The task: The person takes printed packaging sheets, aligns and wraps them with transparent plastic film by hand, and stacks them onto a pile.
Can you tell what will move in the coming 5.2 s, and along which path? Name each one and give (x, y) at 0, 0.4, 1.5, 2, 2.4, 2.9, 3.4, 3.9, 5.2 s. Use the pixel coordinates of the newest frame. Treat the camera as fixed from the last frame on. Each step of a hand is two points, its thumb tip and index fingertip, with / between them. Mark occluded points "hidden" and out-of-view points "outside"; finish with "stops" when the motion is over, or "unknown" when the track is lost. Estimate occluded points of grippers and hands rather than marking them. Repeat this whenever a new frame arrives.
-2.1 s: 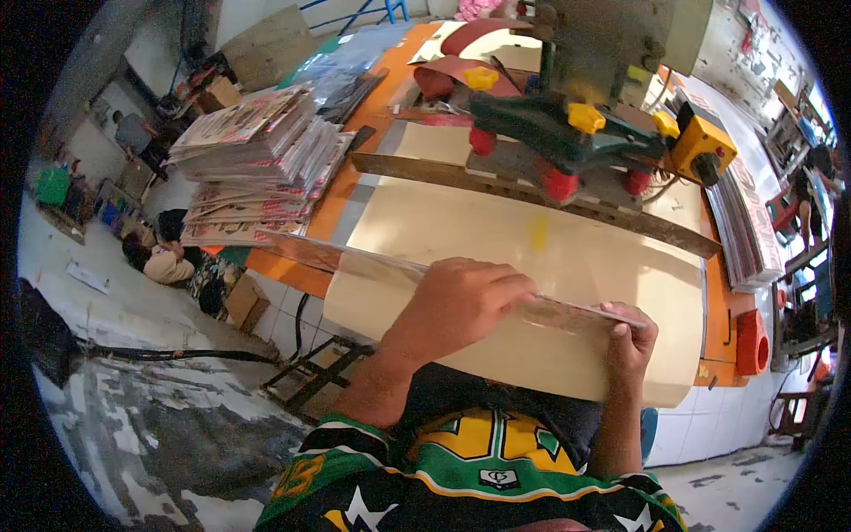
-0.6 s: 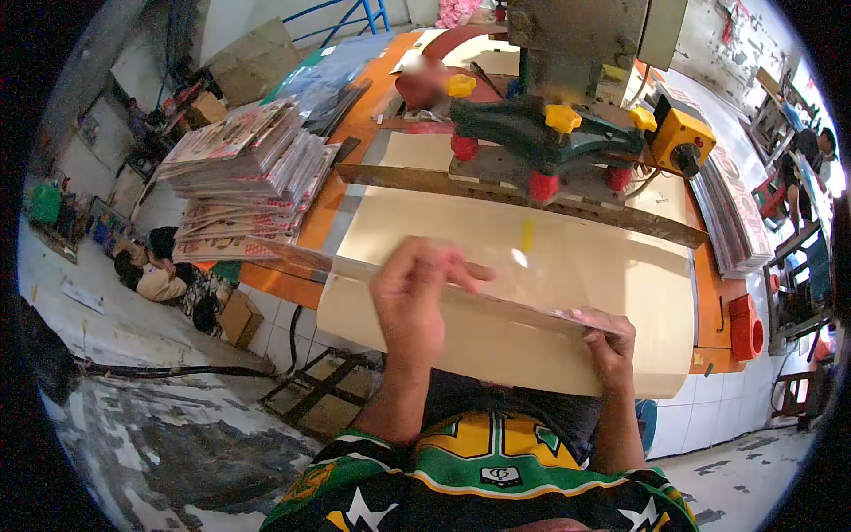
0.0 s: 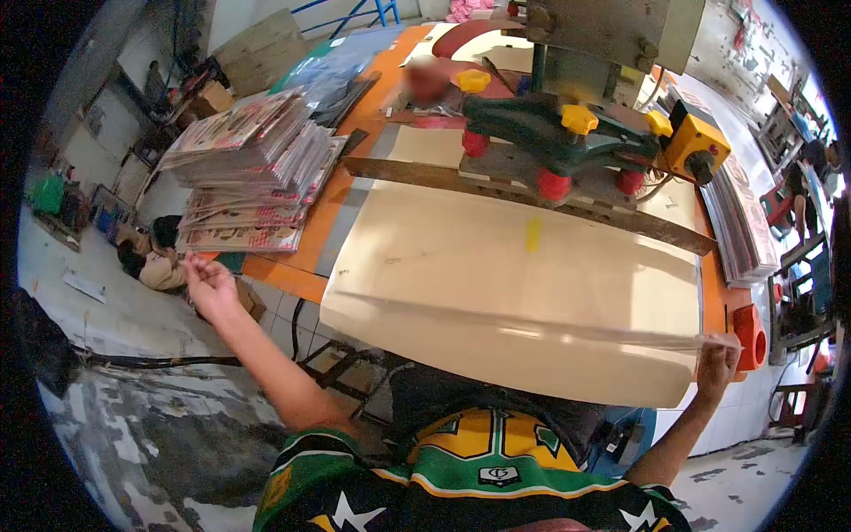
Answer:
printed packaging sheet in clear plastic sleeve: (532, 327) (526, 319) (520, 312) (531, 309) (531, 314) (529, 313) (500, 330) (497, 327) (517, 298)
left hand: (183, 259)/(190, 247) (280, 245)/(275, 237) (313, 266)/(312, 270) (338, 273)/(342, 275) (355, 280)/(354, 274) (368, 271)/(368, 266) (250, 251)/(262, 247) (233, 236)/(244, 230) (329, 240)/(346, 247)
right hand: (717, 345)/(713, 339) (707, 341)/(701, 330) (705, 333)/(702, 327) (707, 334)/(702, 322) (706, 334)/(701, 327) (699, 338)/(693, 328) (694, 351)/(687, 343) (688, 367)/(677, 355) (699, 335)/(694, 321)

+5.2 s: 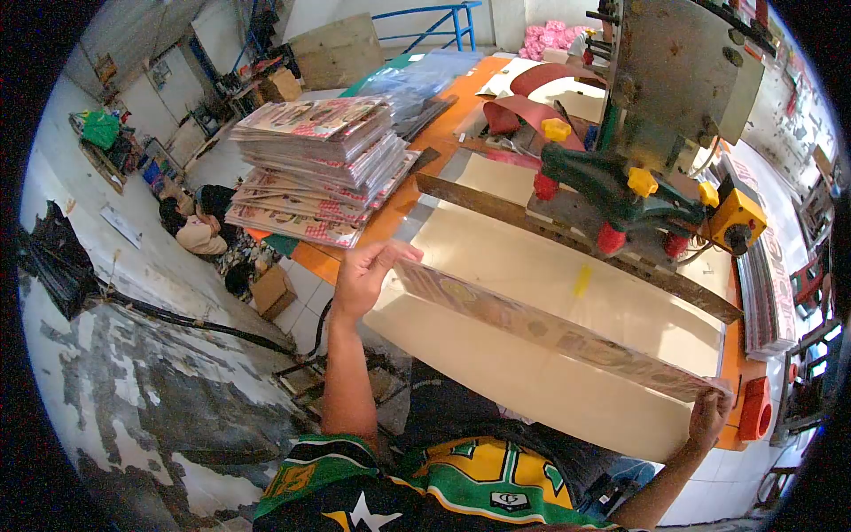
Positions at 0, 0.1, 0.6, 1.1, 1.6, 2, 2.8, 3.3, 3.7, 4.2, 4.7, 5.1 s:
printed packaging sheet in clear plastic sleeve: (558, 334) (557, 334) (543, 345) (570, 348) (570, 338) stops
left hand: (398, 247)/(411, 256) (388, 237)/(406, 248) (344, 236)/(364, 240) (276, 250)/(291, 251) (216, 278)/(205, 262) (319, 246)/(313, 224) (380, 229)/(392, 209) (370, 184)/(349, 157) (330, 73)/(308, 65) (335, 162)/(322, 145) (326, 139)/(321, 123) (336, 138)/(333, 124)
right hand: (711, 397)/(710, 384) (703, 401)/(704, 384) (682, 407)/(674, 399) (711, 424)/(714, 412) (700, 411)/(703, 398) stops

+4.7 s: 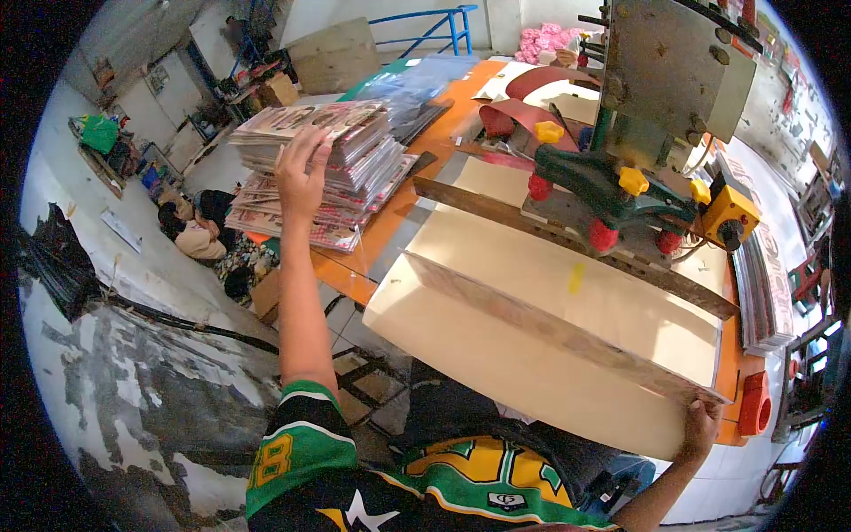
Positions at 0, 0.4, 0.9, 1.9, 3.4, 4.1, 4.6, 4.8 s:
left hand: (326, 144)/(321, 128) (336, 142)/(332, 129) (300, 81)/(274, 71) (293, 82)/(267, 61) (297, 110)/(289, 110) stops

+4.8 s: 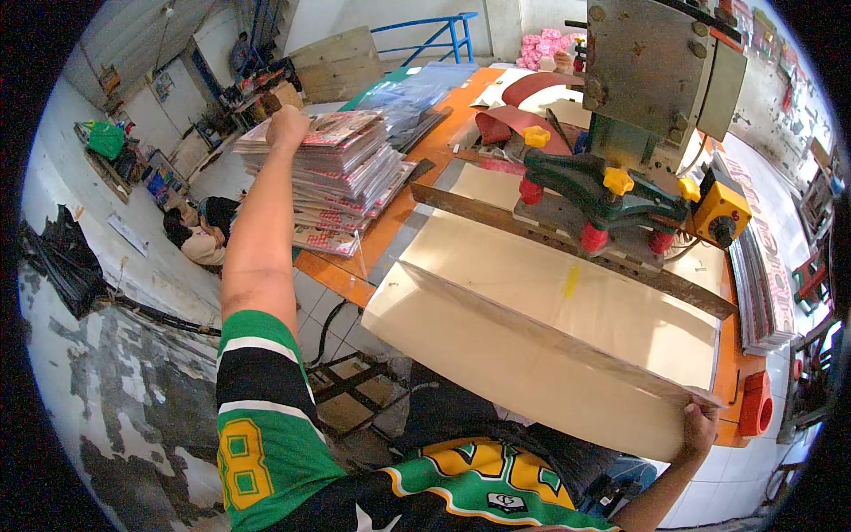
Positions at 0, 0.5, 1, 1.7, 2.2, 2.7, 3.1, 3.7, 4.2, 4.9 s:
printed packaging sheet in clear plastic sleeve: (561, 340) (562, 341) (561, 341) (560, 340) (562, 342) (499, 343) (420, 263) (286, 126) (308, 128) (315, 129)
left hand: (302, 117)/(296, 119) (303, 116)/(297, 118) (302, 118)/(297, 121) (302, 116)/(297, 121) (279, 106)/(282, 106) (299, 299)/(323, 295) (415, 362)/(432, 320) (254, 140)/(258, 135) (283, 131)/(283, 141) (280, 128)/(271, 141)
right hand: (691, 407)/(689, 394) (691, 406)/(688, 394) (689, 406)/(685, 396) (691, 406)/(687, 395) (701, 406)/(700, 394) (695, 397)/(695, 386) (575, 364)/(577, 339) (545, 371)/(533, 368) (545, 376)/(533, 373) (541, 375)/(530, 374)

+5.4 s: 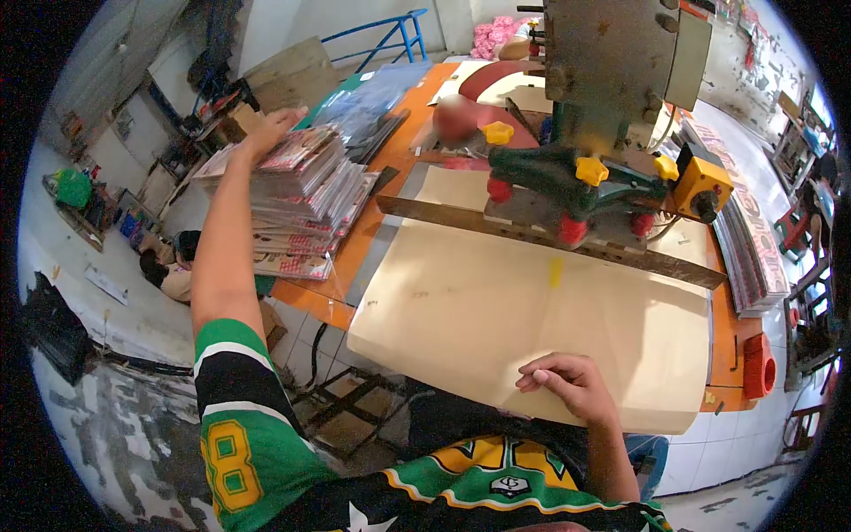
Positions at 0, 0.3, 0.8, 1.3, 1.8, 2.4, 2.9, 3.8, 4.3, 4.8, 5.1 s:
left hand: (299, 114)/(298, 116) (308, 128)/(306, 134) (306, 128)/(302, 135) (309, 131)/(309, 131) (309, 128)/(307, 131) (303, 123)/(307, 127) (302, 131)/(306, 130) (294, 133)/(297, 128) (296, 134)/(300, 132) (308, 130)/(309, 122) (307, 132)/(306, 119)

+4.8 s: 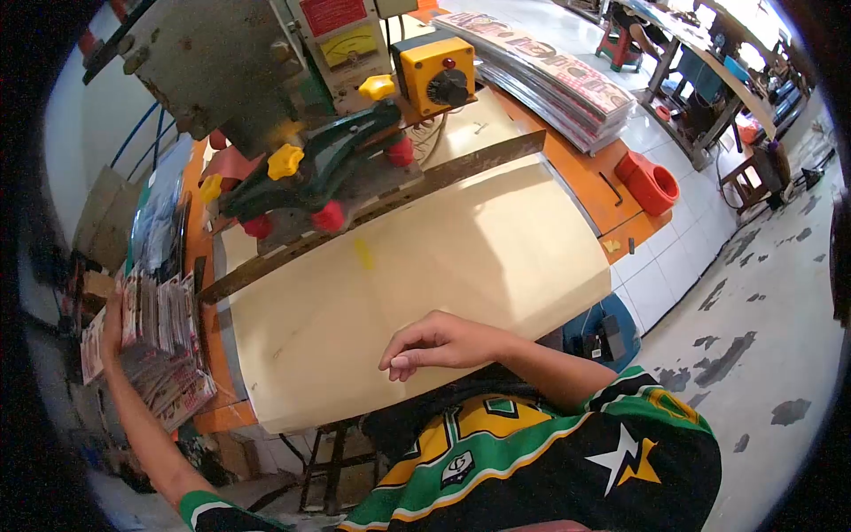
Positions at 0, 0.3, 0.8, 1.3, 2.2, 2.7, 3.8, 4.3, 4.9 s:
left hand: (119, 285)/(118, 274) (118, 288)/(114, 275) (102, 293)/(94, 285) (112, 298)/(112, 292) (99, 297)/(102, 301) (112, 284)/(111, 272) (126, 284)/(128, 270) (130, 270)/(133, 272) (132, 267)/(132, 275)

